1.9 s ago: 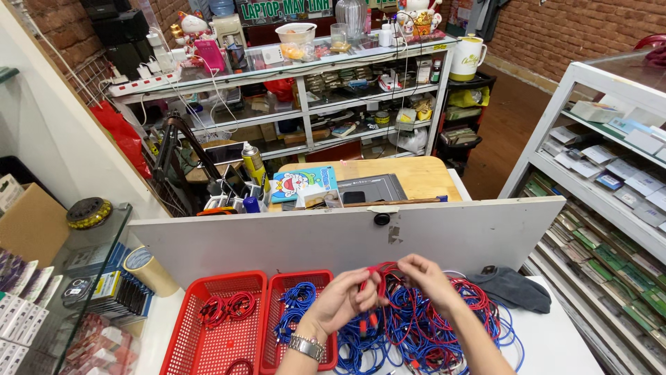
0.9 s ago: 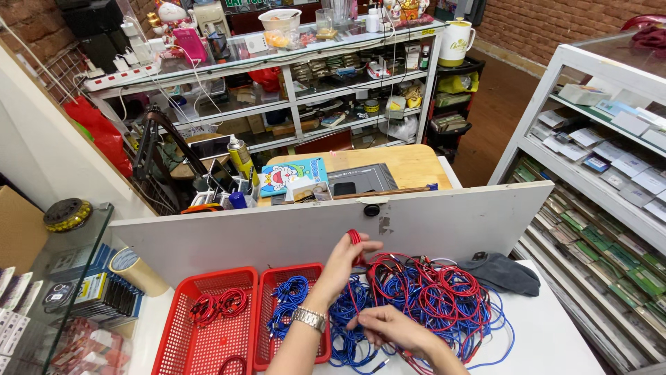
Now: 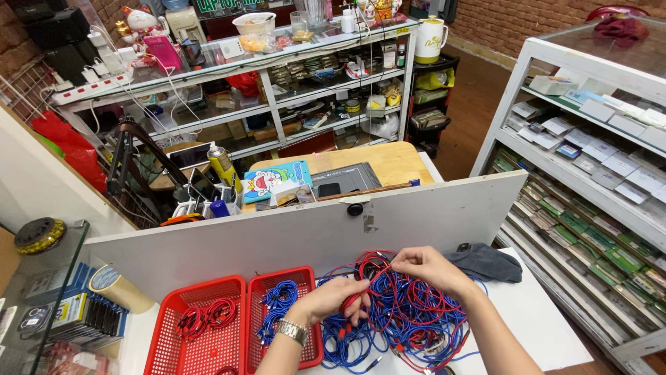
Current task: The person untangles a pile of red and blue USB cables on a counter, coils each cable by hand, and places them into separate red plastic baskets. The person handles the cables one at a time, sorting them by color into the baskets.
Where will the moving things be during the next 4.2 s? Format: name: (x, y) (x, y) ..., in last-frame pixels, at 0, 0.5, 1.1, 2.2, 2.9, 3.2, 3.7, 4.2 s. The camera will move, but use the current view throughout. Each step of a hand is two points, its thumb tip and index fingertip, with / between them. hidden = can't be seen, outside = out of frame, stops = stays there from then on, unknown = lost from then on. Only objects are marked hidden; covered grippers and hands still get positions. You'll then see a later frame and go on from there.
red USB cable: (354, 299) (343, 268) (361, 295) (312, 297) (219, 311) (199, 309) (198, 307) (196, 315)
left hand: (365, 277)/(365, 302) (351, 257)/(353, 261) (360, 263)/(368, 287) (302, 299)/(297, 291) (199, 328)/(195, 324) (188, 322)/(178, 317) (202, 314)/(191, 304) (303, 280)/(306, 272)
right hand: (395, 267)/(393, 273) (359, 303)/(354, 303) (368, 289)/(365, 285) (324, 292)/(322, 290) (228, 309)/(230, 303) (212, 304)/(214, 298) (212, 300)/(216, 289) (336, 273)/(334, 268)

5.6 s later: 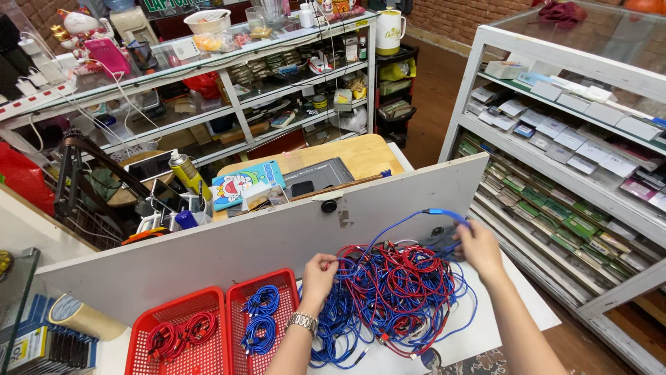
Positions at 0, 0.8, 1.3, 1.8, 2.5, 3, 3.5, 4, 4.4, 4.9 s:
blue USB cable: (401, 221) (374, 219) (363, 241) (391, 253) (372, 234) (390, 184) (417, 197) (393, 254) (386, 246) (353, 233)
left hand: (338, 261)/(337, 259) (322, 271)/(322, 265) (363, 247)/(363, 252) (373, 297)/(383, 305) (323, 228)/(327, 236) (360, 257)/(359, 249) (362, 238)/(362, 256) (384, 257)/(387, 266) (356, 258)/(363, 271) (336, 230)/(348, 233)
right hand: (458, 224)/(452, 222) (413, 206)/(402, 218) (383, 250)/(378, 256) (398, 232)/(392, 231) (418, 240)/(413, 247) (448, 179)/(436, 183) (479, 192)/(469, 185) (401, 259)/(398, 242) (412, 246)/(409, 252) (380, 270)/(371, 274)

